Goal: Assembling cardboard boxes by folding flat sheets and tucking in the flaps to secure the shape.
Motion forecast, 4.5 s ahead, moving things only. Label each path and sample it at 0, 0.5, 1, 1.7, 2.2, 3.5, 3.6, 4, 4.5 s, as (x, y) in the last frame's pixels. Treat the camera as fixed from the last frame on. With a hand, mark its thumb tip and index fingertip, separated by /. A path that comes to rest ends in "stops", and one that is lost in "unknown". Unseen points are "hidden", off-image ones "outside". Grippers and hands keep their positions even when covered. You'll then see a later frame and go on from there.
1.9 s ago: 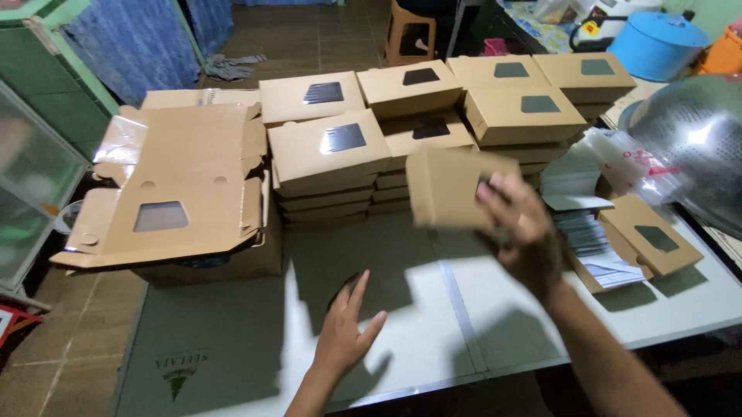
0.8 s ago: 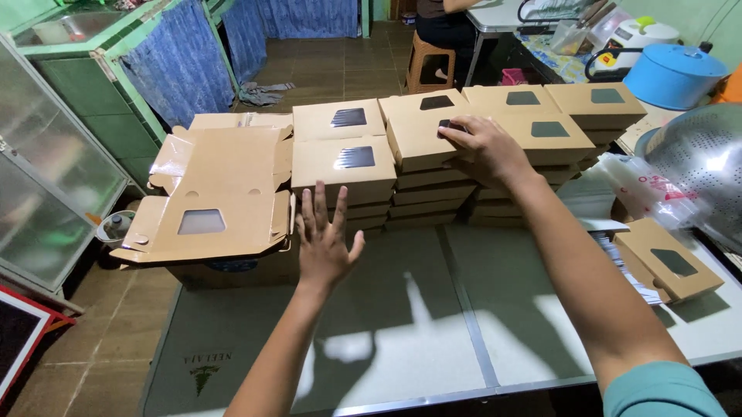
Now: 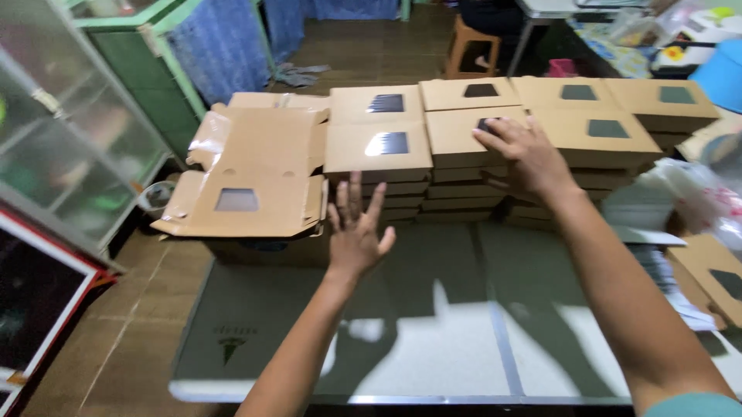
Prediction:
flat die-cut cardboard box sheet with window: (255, 168) (255, 168) (257, 169) (247, 161) (264, 146) (434, 319) (435, 318) (438, 312) (453, 330)
left hand: (389, 232)/(383, 186) (392, 308)/(373, 313) (380, 315)/(368, 322) (317, 270)/(324, 246) (227, 223)/(201, 223) (236, 240)/(234, 242) (261, 264)/(261, 267) (383, 382)/(389, 358) outside/(476, 398)
right hand: (488, 182)/(473, 132) (334, 259)/(295, 217) (274, 240)/(258, 226) (246, 228)/(256, 230) (331, 158)/(318, 140) (516, 279)/(499, 274) (492, 288)/(535, 301) (496, 276)/(498, 271) (472, 294)/(477, 287)

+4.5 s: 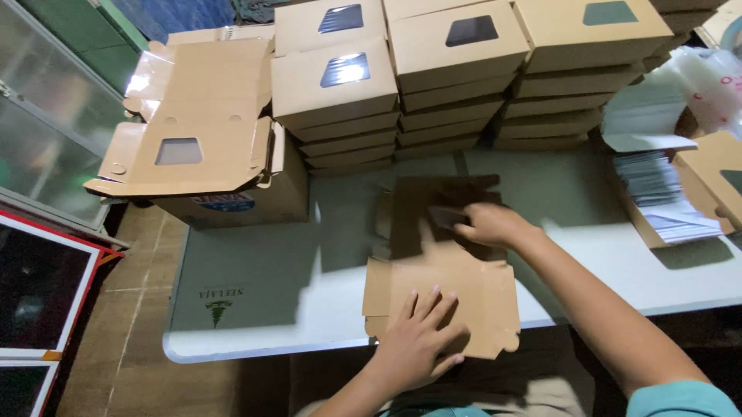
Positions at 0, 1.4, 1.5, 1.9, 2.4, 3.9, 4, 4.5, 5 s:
flat die-cut cardboard box sheet with window: (441, 266) (427, 251) (430, 252) (428, 252) (429, 251) (433, 278) stops
left hand: (463, 358)/(459, 332) (472, 318)/(476, 263) (474, 322)/(476, 263) (478, 302)/(478, 262) (485, 312)/(469, 267) (475, 289)/(470, 271) (472, 289)/(470, 254) (468, 288)/(462, 238) (470, 287)/(461, 238)
right hand: (457, 228)/(465, 221) (490, 313)/(497, 282) (519, 323)/(538, 295) (485, 346)/(492, 319) (478, 347)/(488, 319) (468, 249)/(469, 231) (467, 245)/(462, 238) (446, 246)/(460, 222) (449, 242)/(466, 220)

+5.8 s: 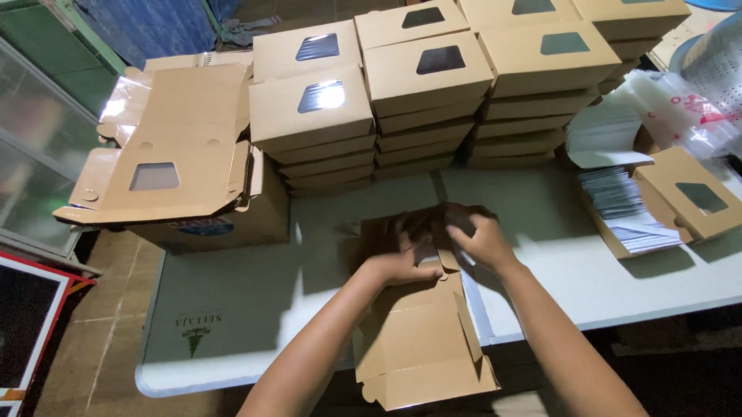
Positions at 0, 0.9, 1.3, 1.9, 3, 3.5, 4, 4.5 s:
flat die-cut cardboard box sheet with window: (415, 303) (417, 302) (413, 301) (409, 286) (432, 285) (420, 291) (433, 293) (435, 291)
left hand: (441, 273)/(428, 232) (438, 273)/(427, 242) (396, 254)/(407, 212) (364, 248)/(344, 214) (376, 264)/(371, 227) (351, 267)/(344, 220) (370, 254)/(371, 222) (369, 247)/(364, 237)
right hand: (439, 227)/(462, 217) (422, 241)/(449, 246) (432, 236)/(447, 232) (449, 236)/(455, 211) (401, 236)/(397, 220) (398, 234)/(395, 218) (399, 220)/(392, 213) (428, 235)/(395, 232)

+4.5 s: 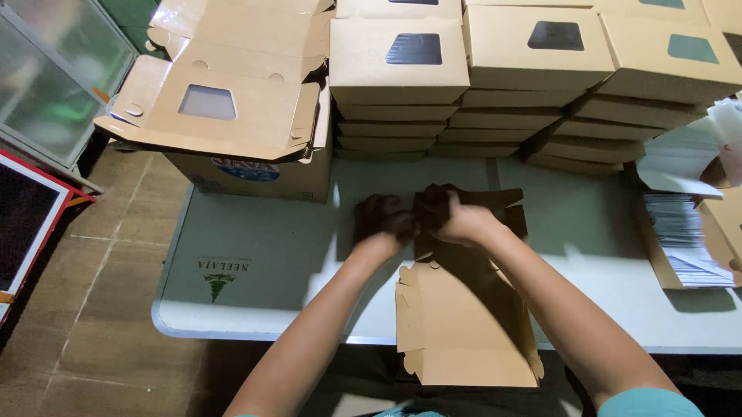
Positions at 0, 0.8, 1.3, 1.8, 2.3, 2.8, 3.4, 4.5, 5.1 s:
left hand: (417, 228)/(411, 216) (418, 251)/(411, 212) (427, 253)/(416, 205) (425, 255)/(417, 211) (402, 246)/(382, 248) (409, 269)/(415, 273) (410, 282)/(410, 277) (401, 303)/(405, 252) (397, 286)/(422, 273)
right hand: (461, 224)/(427, 214) (435, 219)/(424, 219) (428, 239)/(427, 244) (431, 266)/(430, 258) (431, 267)/(433, 250) (431, 267)/(438, 257) (438, 279)/(425, 267) (437, 281)/(419, 258) (415, 352)/(412, 310)

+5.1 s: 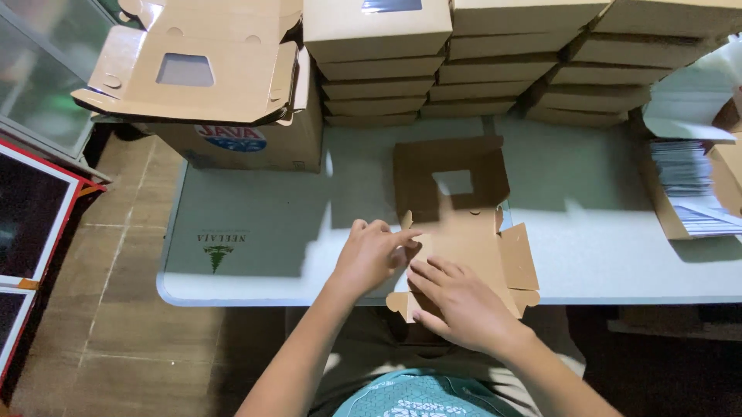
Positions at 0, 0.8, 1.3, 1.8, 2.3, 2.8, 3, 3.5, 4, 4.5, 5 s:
flat die-cut cardboard box sheet with window: (458, 234) (458, 231) (458, 235) (454, 223) (455, 223) (458, 222) (459, 223) (459, 220) (451, 214) (450, 214) (448, 202)
left hand: (394, 251)/(418, 237) (405, 258)/(411, 252) (399, 262)/(411, 250) (396, 269)/(403, 236) (413, 291)/(412, 291) (426, 315)/(418, 296) (426, 314)/(417, 298) (426, 298)/(433, 270) (398, 279)/(398, 263) (417, 294)/(416, 268) (421, 256)/(420, 215)
right hand: (412, 313)/(409, 273) (391, 324)/(410, 272) (398, 323)/(408, 269) (399, 302)/(400, 252) (415, 292)/(415, 270) (423, 312)/(422, 293) (429, 305)/(419, 294) (435, 297)/(430, 279) (446, 300)/(452, 273) (497, 299)/(495, 278) (477, 251)/(492, 238)

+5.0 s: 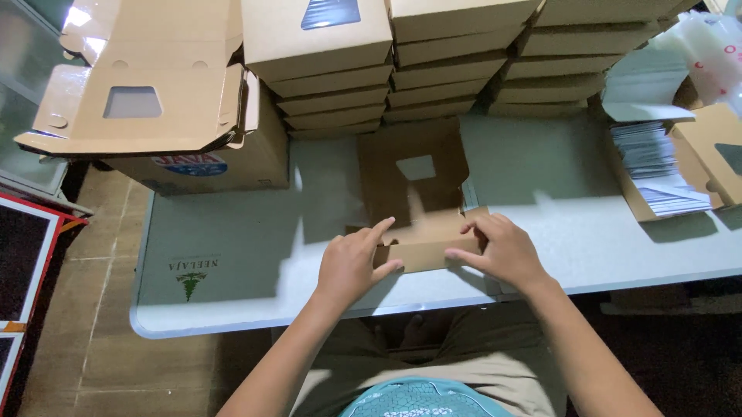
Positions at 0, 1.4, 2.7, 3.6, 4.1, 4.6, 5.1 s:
flat die-cut cardboard box sheet with window: (417, 206) (415, 212) (400, 204) (415, 194) (412, 197) (435, 261) (436, 278)
left hand: (395, 263)/(390, 222) (409, 238)/(405, 213) (378, 195)/(366, 172) (358, 160)/(367, 155) (373, 183)/(393, 190) (399, 289)/(400, 249) (396, 266)/(405, 252)
right hand: (450, 252)/(465, 238) (457, 278)/(446, 272) (430, 212)/(435, 206) (417, 251)/(421, 240) (443, 271)/(436, 264) (490, 219)/(485, 212) (444, 198)/(450, 191)

